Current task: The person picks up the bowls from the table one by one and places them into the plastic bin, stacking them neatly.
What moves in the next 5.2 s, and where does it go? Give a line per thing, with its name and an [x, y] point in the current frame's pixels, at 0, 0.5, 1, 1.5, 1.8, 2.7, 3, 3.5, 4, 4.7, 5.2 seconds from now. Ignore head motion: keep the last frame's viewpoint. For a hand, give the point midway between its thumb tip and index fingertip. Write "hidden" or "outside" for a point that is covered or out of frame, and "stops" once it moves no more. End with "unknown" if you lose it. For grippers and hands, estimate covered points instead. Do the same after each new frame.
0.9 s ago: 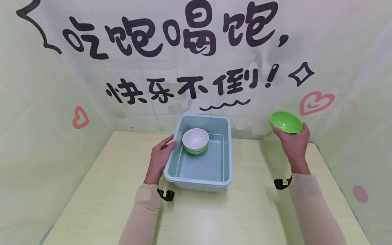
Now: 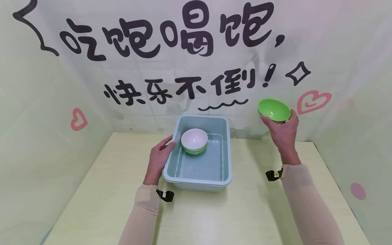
green plastic bowl: [274, 111] [263, 109] [256, 106] [247, 103] [242, 101] [226, 98] [222, 99] [216, 103] [212, 108] [206, 113] [204, 117]
right hand: [272, 112] [261, 109] [254, 107] [244, 104] [239, 102] [225, 99] [220, 100] [214, 104] [209, 108] [204, 113] [199, 117]

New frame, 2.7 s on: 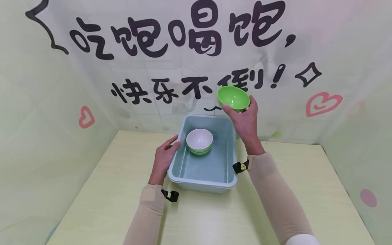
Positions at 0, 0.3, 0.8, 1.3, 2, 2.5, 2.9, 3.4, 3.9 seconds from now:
green plastic bowl: [233, 99] [229, 100] [222, 103] [218, 108] [213, 113] [209, 117] [206, 122] [204, 128] [203, 132]
right hand: [232, 100] [226, 101] [221, 104] [215, 109] [210, 114] [205, 117] [200, 123] [199, 129] [200, 132]

